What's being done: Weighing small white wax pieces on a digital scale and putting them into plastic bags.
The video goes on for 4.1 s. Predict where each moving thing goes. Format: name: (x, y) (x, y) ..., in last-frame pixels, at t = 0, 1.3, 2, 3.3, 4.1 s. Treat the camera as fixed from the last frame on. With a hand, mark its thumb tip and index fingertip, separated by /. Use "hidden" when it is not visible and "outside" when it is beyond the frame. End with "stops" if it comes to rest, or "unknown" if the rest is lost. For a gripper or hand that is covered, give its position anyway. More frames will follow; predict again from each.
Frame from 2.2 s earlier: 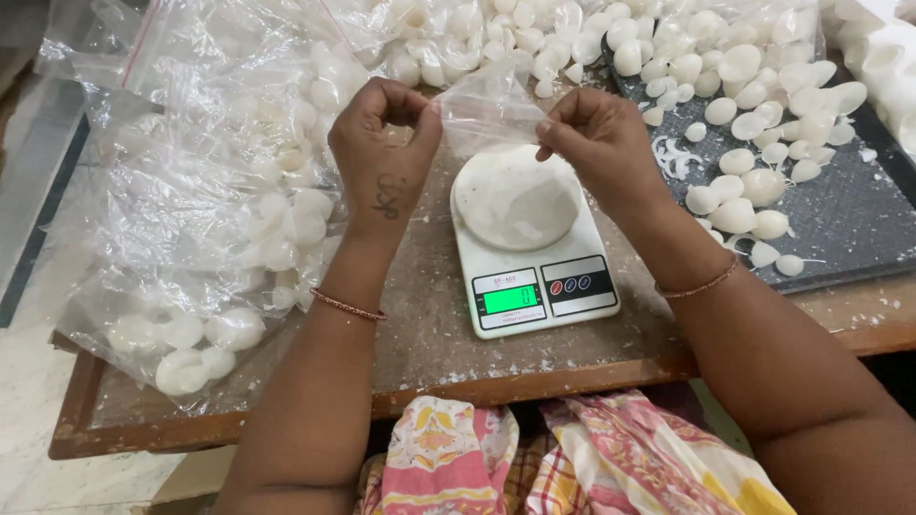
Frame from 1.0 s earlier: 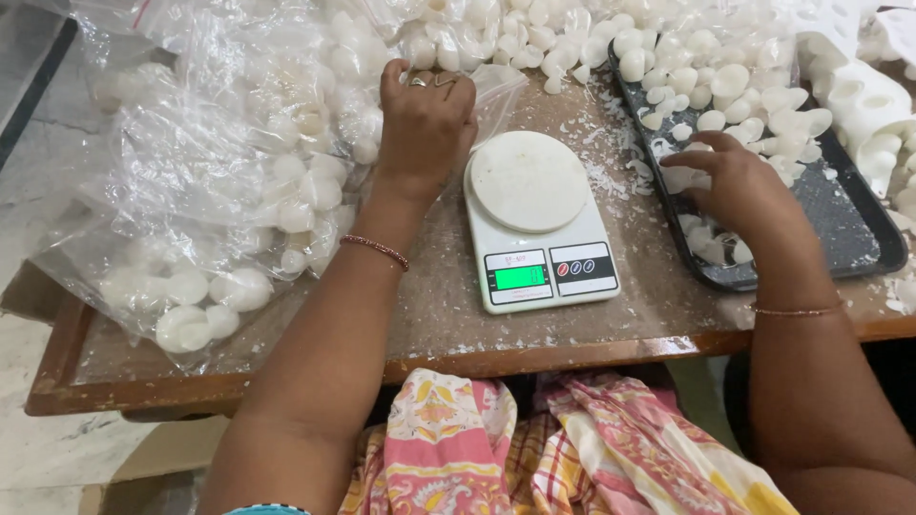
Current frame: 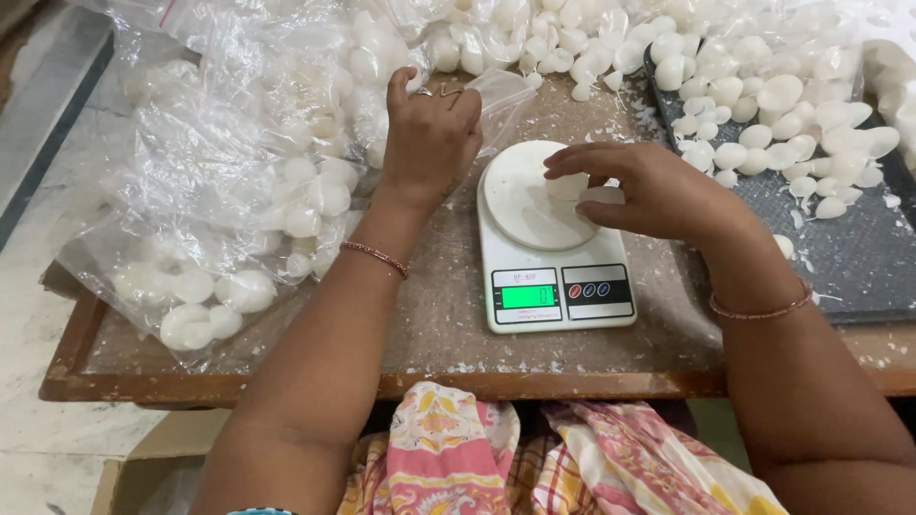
large rounded white wax piece: (567, 186) (536, 203) stops
cone-shaped white wax piece: hidden (572, 170) (531, 168) stops
right hand: (582, 212)/(551, 174) (567, 170)/(552, 141) (589, 163)/(576, 133) (574, 176)/(571, 154) (711, 152)/(722, 131)

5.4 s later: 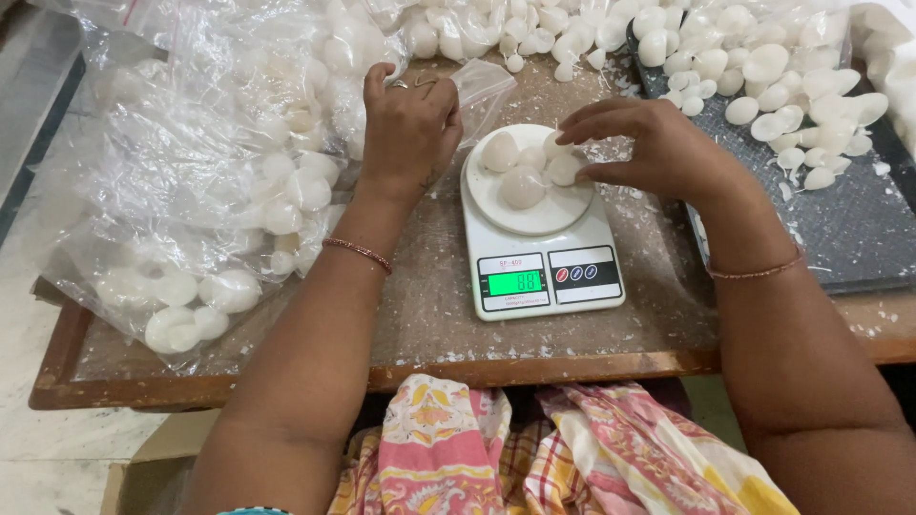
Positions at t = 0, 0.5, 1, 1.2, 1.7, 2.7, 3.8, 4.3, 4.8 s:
right hand: (580, 180)/(562, 140) (604, 164)/(594, 125) (763, 69)/(768, 65) (775, 69)/(785, 70) (737, 165)/(768, 151) (602, 146)/(590, 134) (740, 64)/(736, 66) (757, 64)/(753, 65) (704, 167)/(733, 154)

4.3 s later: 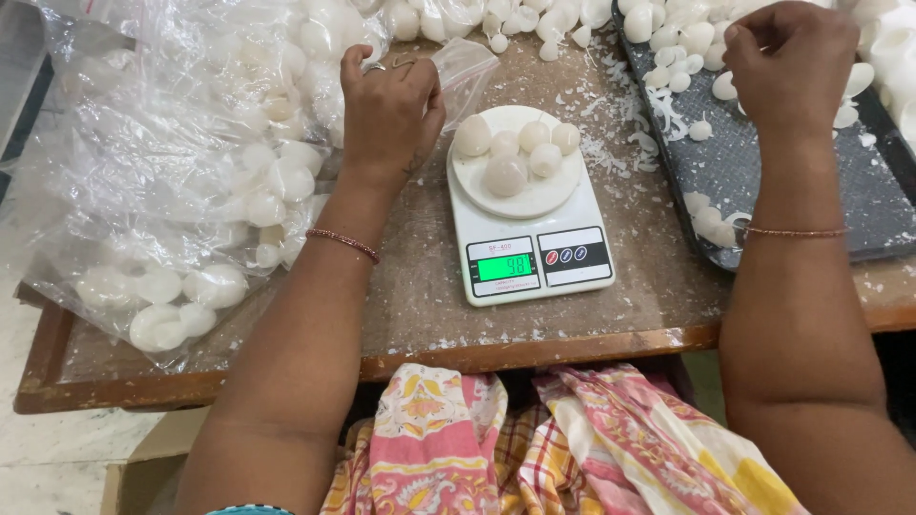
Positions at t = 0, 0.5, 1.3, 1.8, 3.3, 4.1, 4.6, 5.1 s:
tiny round white wax piece: (700, 130) (699, 131) (697, 132) (524, 98) (517, 124) stops
tiny white wax piece: hidden hidden hidden hidden hidden (645, 44) (544, 113) (550, 123)
right hand: (741, 34)/(737, 36) (691, 144)/(720, 129) (700, 161)/(699, 127) (537, 105)/(512, 82) (651, 33)/(655, 26) (639, 51)/(626, 36) (550, 113)/(535, 84) (554, 114)/(540, 89)

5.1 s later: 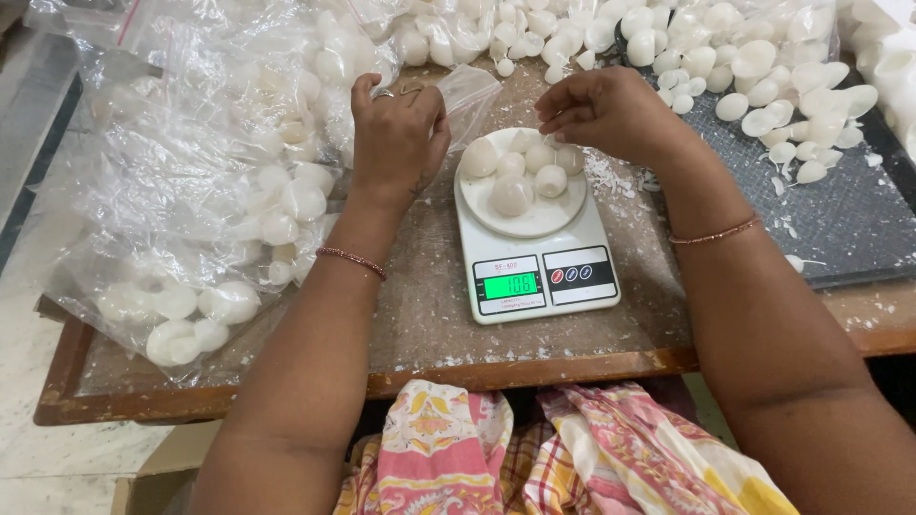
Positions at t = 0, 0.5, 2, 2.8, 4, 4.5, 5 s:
small clear zip bag: (465, 100) (465, 102) (470, 97) (464, 104) (467, 97) (474, 107) (442, 73)
large rounded white wax piece: (511, 196) (511, 196) (511, 196) (511, 196) hidden hidden (530, 188)
cone-shaped white wax piece: (479, 157) (479, 157) (479, 157) (479, 157) (480, 102) hidden hidden
left hand: (440, 114)/(434, 118) (439, 114)/(434, 117) (446, 114)/(438, 117) (437, 110)/(434, 115) (440, 124)/(454, 84) (459, 138)/(479, 89) (413, 109)/(439, 59)
right hand: (560, 131)/(546, 108) (562, 122)/(553, 104) (597, 55)/(613, 44) (599, 83)/(591, 61) (491, 127)/(487, 102) (486, 138)/(484, 127) (523, 215)/(500, 177)

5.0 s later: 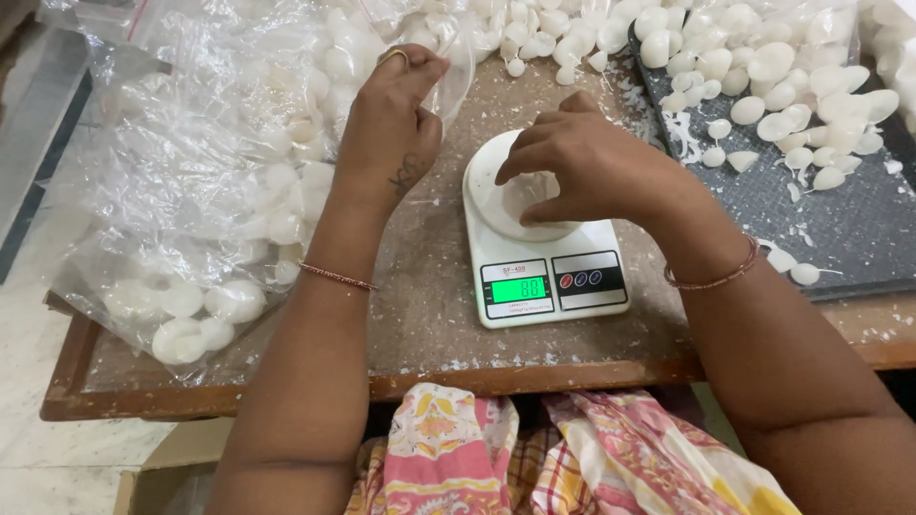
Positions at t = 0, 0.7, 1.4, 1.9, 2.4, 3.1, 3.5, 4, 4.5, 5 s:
small clear zip bag: (447, 74) (491, 129) (487, 126) (497, 129) (487, 126) (486, 127) (489, 132) (487, 136) (482, 127) (491, 150)
egg-shaped white wax piece: (549, 160) (549, 160) (549, 160) (549, 160) (549, 160) (557, 145) (523, 110) hidden hidden hidden
cup-shaped white wax piece: (559, 184) (559, 184) (559, 184) (559, 184) (559, 184) (559, 184) (559, 184) (559, 162) (559, 138) hidden
small oval white wax piece: hidden hidden (583, 160) (515, 119) hidden hidden hidden hidden hidden hidden
left hand: (416, 112)/(444, 60) (477, 155)/(499, 67) (458, 148)/(495, 82) (464, 155)/(501, 83) (464, 153)/(496, 78) (460, 153)/(495, 85) (463, 154)/(503, 84) (456, 153)/(497, 81) (459, 149)/(490, 74) (459, 148)/(498, 70)
right hand: (527, 223)/(505, 183) (508, 143)/(506, 129) (592, 176)/(591, 138) (517, 138)/(531, 111) (582, 150)/(559, 116) (570, 159)/(549, 124) (529, 120)/(520, 84) (491, 129)/(504, 121) (551, 156)/(549, 125) (506, 123)/(505, 119)

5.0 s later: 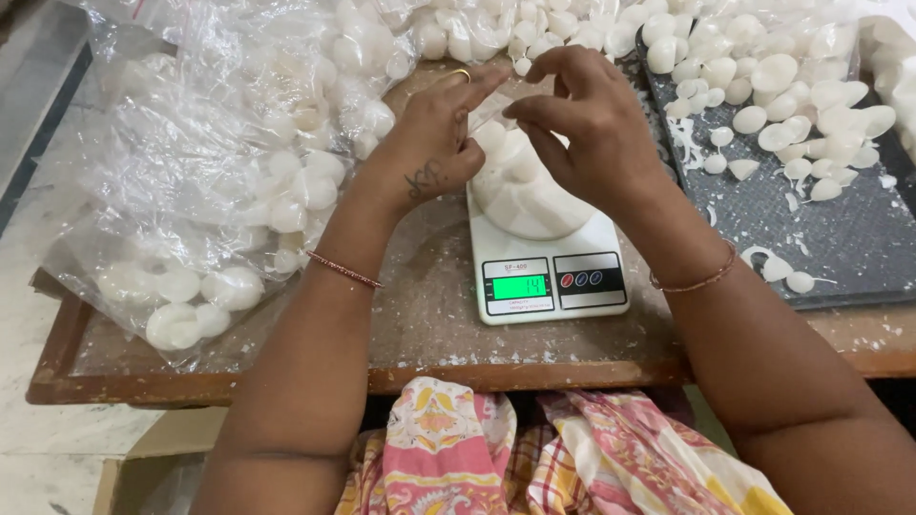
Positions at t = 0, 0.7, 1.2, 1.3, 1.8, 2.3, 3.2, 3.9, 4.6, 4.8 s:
small clear zip bag: (499, 147) (492, 135) (491, 137) (481, 132) (504, 148) (492, 117) (530, 162) (533, 169) stops
left hand: (468, 144)/(509, 67) (457, 129)/(487, 42) (451, 120)/(487, 37) (438, 113)/(472, 34) (507, 206)/(513, 100) (465, 85)/(447, 79) (498, 95)/(483, 93) (511, 109)/(500, 106) (526, 128)/(516, 118) (527, 128)/(516, 120)
right hand: (517, 120)/(515, 117) (534, 169)/(550, 138) (512, 152)/(510, 106) (519, 147)/(516, 118) (533, 110)/(529, 107) (561, 83)/(566, 64) (577, 84)/(586, 77) (555, 109)/(569, 97) (551, 123)/(565, 113) (550, 122)/(565, 115)

